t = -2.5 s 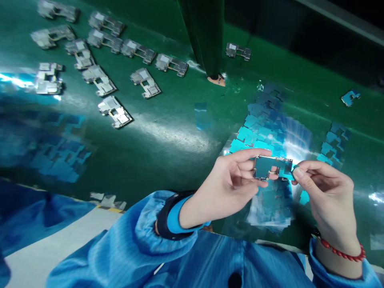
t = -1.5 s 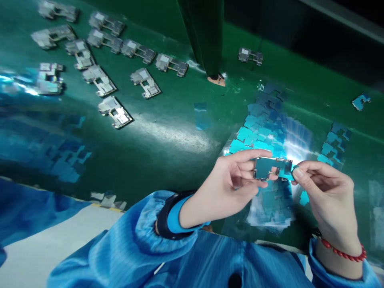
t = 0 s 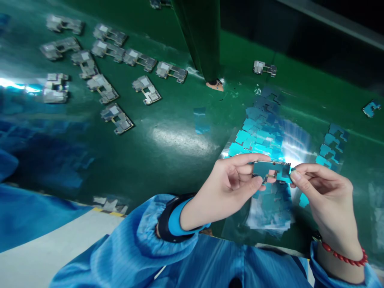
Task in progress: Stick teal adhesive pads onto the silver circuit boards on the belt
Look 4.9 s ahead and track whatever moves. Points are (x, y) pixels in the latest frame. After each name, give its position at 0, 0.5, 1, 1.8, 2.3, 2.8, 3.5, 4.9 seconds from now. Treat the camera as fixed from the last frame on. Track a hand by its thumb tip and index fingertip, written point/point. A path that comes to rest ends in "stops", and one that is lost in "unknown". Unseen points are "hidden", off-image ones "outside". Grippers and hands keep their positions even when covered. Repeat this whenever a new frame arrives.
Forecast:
silver circuit board: (272, 172) (271, 173) (272, 172) (274, 173) (277, 176) (309, 128) hidden outside
silver circuit board: (265, 69) (265, 69) (265, 69) (265, 69) (265, 69) (265, 69) (308, 79) (274, 175)
teal adhesive pad: (270, 170) (270, 170) (272, 170) (274, 170) (276, 172) (310, 125) hidden outside
left hand: (268, 178)/(272, 160) (271, 173)/(272, 162) (269, 174)/(271, 160) (270, 172)/(270, 159) (274, 172)/(270, 159) (261, 157)/(260, 143) (253, 151)/(256, 145) (271, 164)/(266, 161)
right hand: (290, 174)/(292, 174) (288, 177)/(290, 175) (286, 176)/(293, 177) (283, 170)/(282, 165) (278, 175)/(276, 160) (322, 130)/(313, 130) (305, 74)/(307, 68) (288, 168)/(288, 158)

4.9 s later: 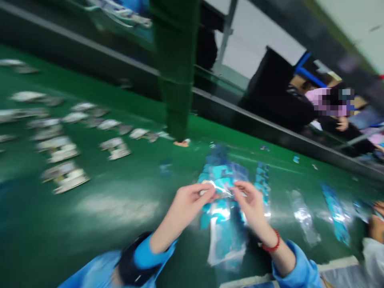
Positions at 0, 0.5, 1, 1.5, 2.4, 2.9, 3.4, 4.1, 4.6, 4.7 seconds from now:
teal adhesive pad: hidden hidden hidden (236, 193) (238, 195) (235, 191) (230, 196) (228, 198) stops
left hand: (222, 189)/(220, 189) (231, 202)/(228, 199) (223, 196)/(221, 196) (230, 196)/(233, 198) (226, 195)/(229, 199) (219, 190)/(220, 177) (217, 199)/(226, 186) (221, 210)/(228, 187) (220, 214)/(227, 188) (220, 214)/(227, 189)
right hand: (234, 191)/(234, 185) (229, 193)/(224, 190) (260, 179)/(251, 182) (238, 204)/(232, 203) (244, 194)/(243, 191) (246, 191)/(246, 191) (241, 194)/(242, 194) (239, 196)/(241, 196) stops

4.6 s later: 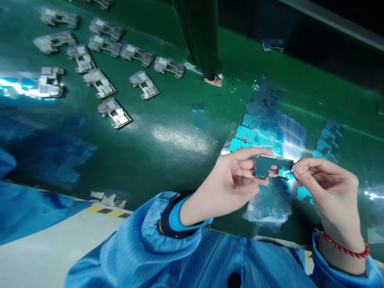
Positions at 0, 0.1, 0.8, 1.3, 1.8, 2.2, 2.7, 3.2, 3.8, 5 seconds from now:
silver circuit board: hidden hidden hidden hidden hidden hidden hidden hidden (301, 199) (336, 42)
teal adhesive pad: (272, 166) (272, 166) (275, 164) (276, 164) (278, 163) hidden hidden hidden (302, 194) (337, 39)
left hand: (262, 188)/(275, 155) (262, 188)/(275, 155) (270, 176)/(274, 154) (272, 174)/(274, 154) (274, 172)/(276, 156) (275, 167)/(274, 154) (275, 168)/(274, 156) (277, 166)/(272, 154) (282, 162)/(273, 144) (211, 128)/(221, 132)
right hand: (292, 169)/(292, 169) (291, 169)/(293, 169) (291, 169)/(293, 169) (291, 169)/(292, 169) (290, 169)/(291, 169) (288, 169)/(291, 169) (289, 169)/(293, 172) (289, 166)/(292, 156) (297, 165)/(288, 155) (165, 71)/(168, 61)

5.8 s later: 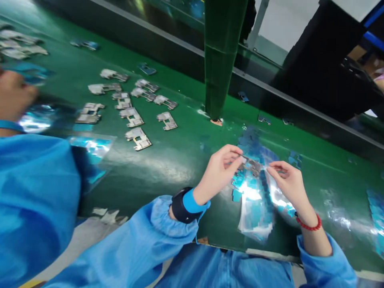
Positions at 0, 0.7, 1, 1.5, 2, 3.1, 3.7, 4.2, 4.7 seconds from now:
silver circuit board: (252, 165) (253, 162) (253, 170) (251, 175) (234, 165) (250, 179) (252, 168) (257, 170) (258, 172)
left hand: (244, 158)/(241, 155) (248, 161)/(252, 166) (254, 169)/(255, 174) (257, 172)/(260, 178) (244, 159)/(243, 167) (254, 174)/(255, 183) (248, 168)/(247, 157) (252, 170)/(253, 163) (251, 182)/(257, 166)
right hand: (262, 172)/(266, 167) (269, 178)/(271, 178) (264, 177)/(269, 165) (270, 168)/(266, 167) (300, 167)/(291, 162) (274, 178)/(274, 180) stops

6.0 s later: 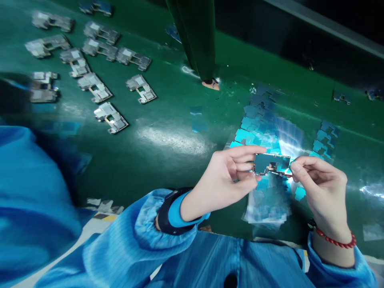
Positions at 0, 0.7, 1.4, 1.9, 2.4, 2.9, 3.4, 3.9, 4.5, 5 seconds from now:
left hand: (262, 179)/(269, 152) (263, 181)/(269, 150) (263, 181)/(270, 151) (264, 179)/(269, 150) (266, 173)/(271, 151) (265, 169)/(269, 151) stops
right hand: (290, 166)/(290, 168) (289, 166)/(290, 168) (288, 166)/(290, 168) (288, 165)/(289, 168) (287, 166)/(288, 167) (287, 167)/(289, 168) (287, 165)/(288, 168) (286, 165)/(289, 168) (286, 167)/(289, 167) (288, 163)/(288, 160)

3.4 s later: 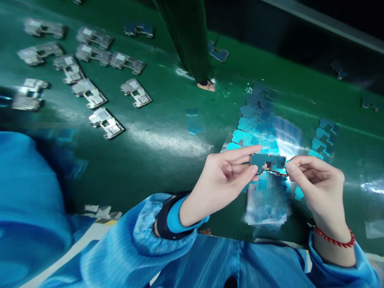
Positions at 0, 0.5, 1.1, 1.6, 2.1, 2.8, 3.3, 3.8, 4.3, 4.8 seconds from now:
silver circuit board: (268, 164) (268, 165) (267, 164) (267, 164) (265, 166) (275, 185) (279, 176) (269, 164) (265, 147) (308, 83)
teal adhesive pad: (268, 162) (269, 162) (268, 161) (267, 161) (265, 164) (273, 185) (277, 178) (268, 166) (263, 150) (308, 82)
left hand: (261, 169)/(263, 146) (261, 170)/(264, 147) (260, 170)/(265, 147) (262, 169)/(265, 147) (264, 160)/(263, 151) (277, 184)/(271, 179) (279, 180)/(259, 178) (270, 170)/(254, 174) (257, 154)/(253, 154) (249, 155)/(254, 150)
right hand: (285, 165)/(286, 167) (284, 165)/(287, 168) (284, 167)/(287, 167) (286, 163)/(286, 160) (276, 169)/(275, 164) (279, 164)/(279, 176) (270, 152)/(270, 171) (275, 151)/(270, 165) (276, 153)/(277, 158) (312, 83)/(311, 84)

